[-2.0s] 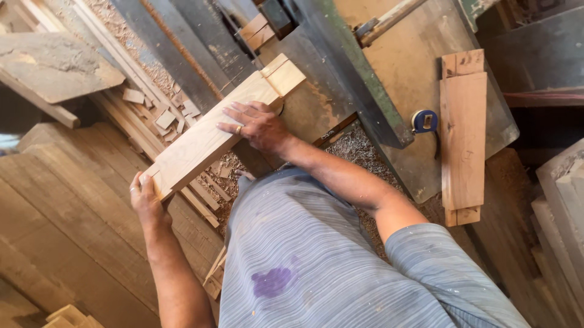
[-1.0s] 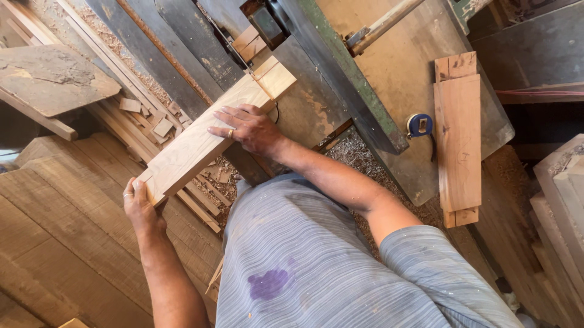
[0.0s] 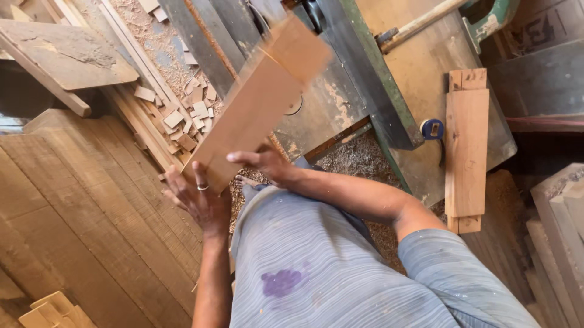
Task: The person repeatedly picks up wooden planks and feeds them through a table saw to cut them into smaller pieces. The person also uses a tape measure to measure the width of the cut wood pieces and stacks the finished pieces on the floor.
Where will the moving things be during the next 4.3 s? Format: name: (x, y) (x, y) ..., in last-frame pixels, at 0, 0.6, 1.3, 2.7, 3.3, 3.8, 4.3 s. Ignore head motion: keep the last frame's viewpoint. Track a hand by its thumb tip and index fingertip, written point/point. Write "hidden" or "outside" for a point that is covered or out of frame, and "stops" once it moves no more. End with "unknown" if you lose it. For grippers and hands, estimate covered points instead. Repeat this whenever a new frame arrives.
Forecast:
pale wooden plank with tenon ends: (251, 109) (235, 132) (230, 123) (238, 162) (208, 177) (180, 107) (136, 15)
left hand: (223, 174)/(196, 166) (196, 179)/(198, 145) (191, 173)/(189, 135) (202, 219)/(184, 187) (223, 225)/(204, 215) (186, 118)/(172, 124) (233, 136)/(218, 130)
right hand: (232, 158)/(228, 153) (261, 132)/(243, 122) (256, 116)/(238, 107) (244, 168)/(235, 159) (239, 151)/(226, 142) (242, 146)/(237, 142) (249, 137)/(244, 134)

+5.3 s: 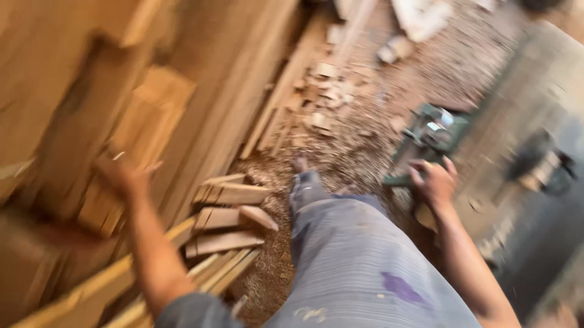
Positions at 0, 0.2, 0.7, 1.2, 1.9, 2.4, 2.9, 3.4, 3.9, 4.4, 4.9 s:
wooden plank with tenon ends and dark streak: (135, 150) (134, 147) (155, 122) (376, 187) (392, 182) (419, 170) (422, 165) (427, 163) (432, 156) (445, 133) (460, 156)
left hand: (160, 159)/(110, 133) (157, 165)/(115, 140) (162, 143)/(139, 137) (353, 184)/(353, 172) (344, 152)/(336, 135) (355, 127)/(348, 113) (356, 118)/(351, 105) (363, 116)/(359, 104) (370, 108)/(368, 102) (375, 125)/(386, 132) (354, 152)/(362, 155)
right hand: (411, 167)/(411, 163) (406, 170)/(407, 166) (395, 168)/(395, 163) (388, 195)/(375, 185) (410, 228)/(412, 220) (453, 192)/(450, 176) (462, 190)/(458, 173) (463, 187)/(460, 171) (470, 176)/(464, 161) (438, 187)/(451, 171) (442, 206)/(445, 181)

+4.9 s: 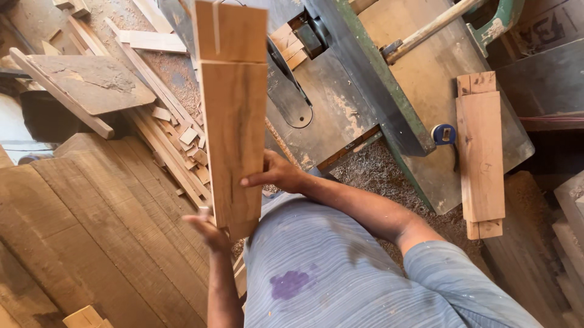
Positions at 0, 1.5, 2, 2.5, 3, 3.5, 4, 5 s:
wooden plank with tenon ends and dark streak: (234, 123) (246, 145) (248, 143) (246, 138) (240, 153) (207, 111) (388, 140) (358, 40)
cluster of small wood offcuts: (288, 46) (288, 46) (288, 46) (288, 46) (288, 46) (288, 46) (288, 46) (253, 5)
left hand: (181, 219)/(208, 196) (181, 188)/(189, 186) (182, 184)/(190, 183) (178, 181)/(187, 181) (155, 196)/(182, 186) (211, 206)/(230, 188) (303, 151)/(307, 140) (223, 257)/(211, 267)
right hand: (245, 182)/(235, 159) (267, 134)/(251, 131) (270, 132)/(252, 127) (266, 127)/(249, 124) (261, 136)/(248, 135) (230, 161)/(231, 145) (380, 173)/(390, 154) (352, 57)/(344, 18)

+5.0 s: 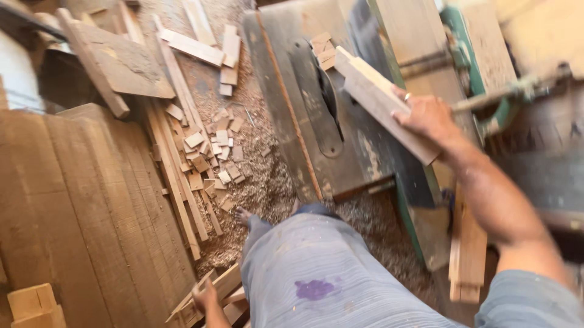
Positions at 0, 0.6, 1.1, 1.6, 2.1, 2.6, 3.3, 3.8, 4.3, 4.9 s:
wooden plank with tenon ends and dark streak: (385, 105) (303, 130) (243, 149) (238, 158) (211, 54) (211, 54) (211, 54) (211, 54) (211, 54) hidden
tan wooden plank with tenon ends: (36, 310) (36, 310) (36, 310) (36, 310) (36, 310) (36, 310) outside (168, 244) (279, 208) (276, 183)
left hand: (206, 268)/(189, 276) (214, 259)/(206, 259) (243, 203)/(254, 200) (228, 146)/(232, 146) (230, 128)/(225, 132) (92, 313)/outside outside (157, 280)/(152, 261) (208, 234)/(206, 238) (190, 210)/(196, 206)

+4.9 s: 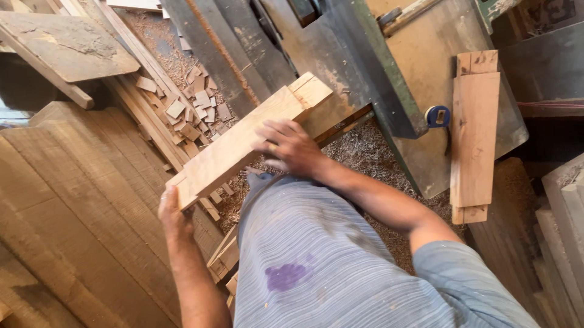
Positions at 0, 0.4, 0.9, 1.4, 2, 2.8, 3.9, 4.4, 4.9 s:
tan wooden plank with tenon ends: (246, 141) (238, 123) (239, 116) (232, 109) (147, 122) (272, 153) (248, 126) (242, 110) (240, 109)
left hand: (170, 188)/(178, 182) (159, 170)/(166, 166) (156, 160)/(161, 157) (151, 153)/(156, 150) (133, 172)/(160, 155) (220, 180)/(212, 184) (169, 165)/(157, 165) (164, 156)/(160, 154) (163, 153)/(159, 151)
right hand: (269, 159)/(260, 146) (256, 112)/(241, 110) (254, 102)/(241, 98) (251, 93)/(235, 92) (235, 144)/(228, 121) (271, 159)/(261, 180) (249, 131)/(231, 127) (242, 109)/(224, 110) (242, 107)/(223, 107)

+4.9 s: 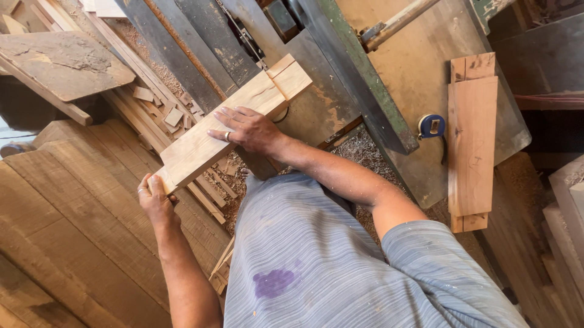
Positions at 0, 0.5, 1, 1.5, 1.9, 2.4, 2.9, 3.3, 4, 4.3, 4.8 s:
tan wooden plank with tenon ends: (230, 123) (226, 115) (187, 184) (178, 206) (173, 142) outside outside outside hidden hidden hidden
left hand: (154, 177)/(151, 173) (149, 171)/(147, 168) (104, 234)/(105, 226) (162, 213)/(151, 213) (148, 143)/(140, 142) (166, 121)/(167, 119) (205, 172)/(207, 169) (193, 165)/(191, 159) (316, 49)/(304, 39) (336, 165)/(324, 162) (385, 141)/(383, 127)
right hand: (226, 130)/(208, 131) (219, 118)/(199, 124) (215, 189)/(197, 177) (245, 165)/(233, 147) (244, 159)/(239, 150) (247, 159)/(243, 153) (243, 164)/(238, 149) (296, 189)/(297, 178) (413, 104)/(411, 90) (452, 95)/(447, 82) outside

